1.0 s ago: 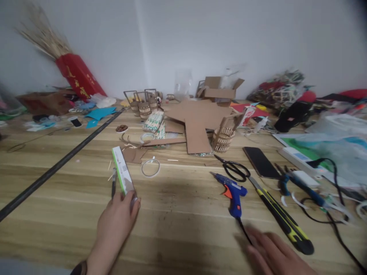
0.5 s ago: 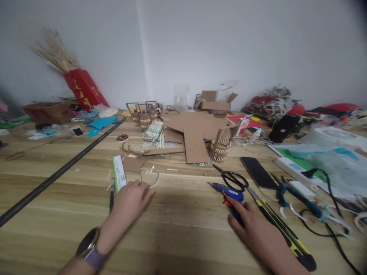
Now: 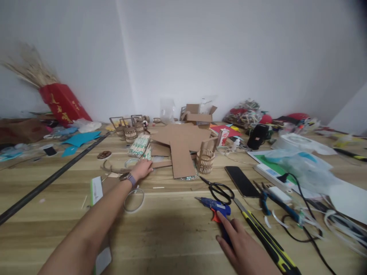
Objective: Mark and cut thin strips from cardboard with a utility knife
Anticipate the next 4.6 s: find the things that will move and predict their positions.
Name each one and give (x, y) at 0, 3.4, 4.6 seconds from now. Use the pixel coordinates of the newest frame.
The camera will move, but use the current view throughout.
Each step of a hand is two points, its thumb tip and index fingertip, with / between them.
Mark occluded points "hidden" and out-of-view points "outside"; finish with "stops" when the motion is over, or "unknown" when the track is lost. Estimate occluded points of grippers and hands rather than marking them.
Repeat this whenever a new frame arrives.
long brown cardboard strip: (163, 163) (206, 246) (181, 258)
cardboard strip with a white and green printed side: (97, 200) (97, 200) (85, 213)
left hand: (154, 168)/(154, 163) (135, 239)/(145, 226) (93, 202)/(94, 197)
right hand: (221, 234)/(216, 215) (286, 219)/(267, 233) (267, 272)/(256, 253)

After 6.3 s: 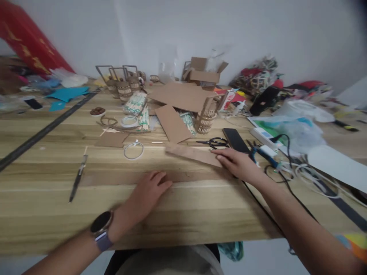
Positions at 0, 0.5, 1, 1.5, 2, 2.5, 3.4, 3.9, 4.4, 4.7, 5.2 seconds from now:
cardboard strip with a white and green printed side: (198, 156) (181, 169) (185, 169) (182, 163) (180, 164) (180, 167) stops
left hand: (160, 186)/(171, 182) (155, 183)/(164, 182) (152, 177)/(156, 170) (150, 168)/(154, 162) (145, 170)/(150, 164) (146, 173)/(152, 168) (148, 175)/(152, 172) (147, 173)/(152, 173) stops
right hand: (217, 158)/(209, 154) (200, 167)/(193, 163) (219, 177)/(211, 165) (220, 168)/(212, 159) (224, 165)/(218, 150) (220, 172)/(216, 162) (219, 168)/(210, 164) stops

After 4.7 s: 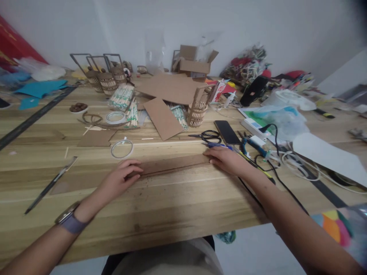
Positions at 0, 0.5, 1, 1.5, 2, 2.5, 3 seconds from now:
right hand: (211, 160)/(202, 156) (211, 160)/(202, 157) (212, 160)/(202, 157) (211, 160)/(203, 157) (212, 160)/(207, 158) stops

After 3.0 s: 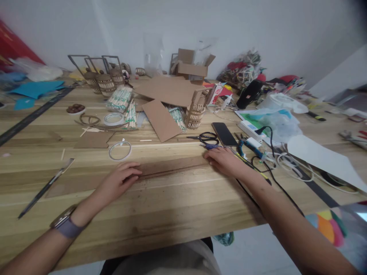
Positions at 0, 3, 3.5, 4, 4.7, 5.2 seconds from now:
cardboard strip with a white and green printed side: (171, 164) hidden (181, 163) (179, 163) stops
black and clear pen: (47, 187) (38, 191) (136, 166) (218, 144) (201, 163) (201, 163)
right hand: (212, 162)/(205, 160) (67, 171)/(67, 177) unknown

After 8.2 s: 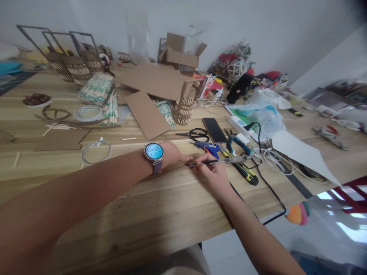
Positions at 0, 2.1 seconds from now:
black and clear pen: (215, 161) (206, 164)
right hand: (196, 163)/(198, 164) (189, 165)/(189, 167)

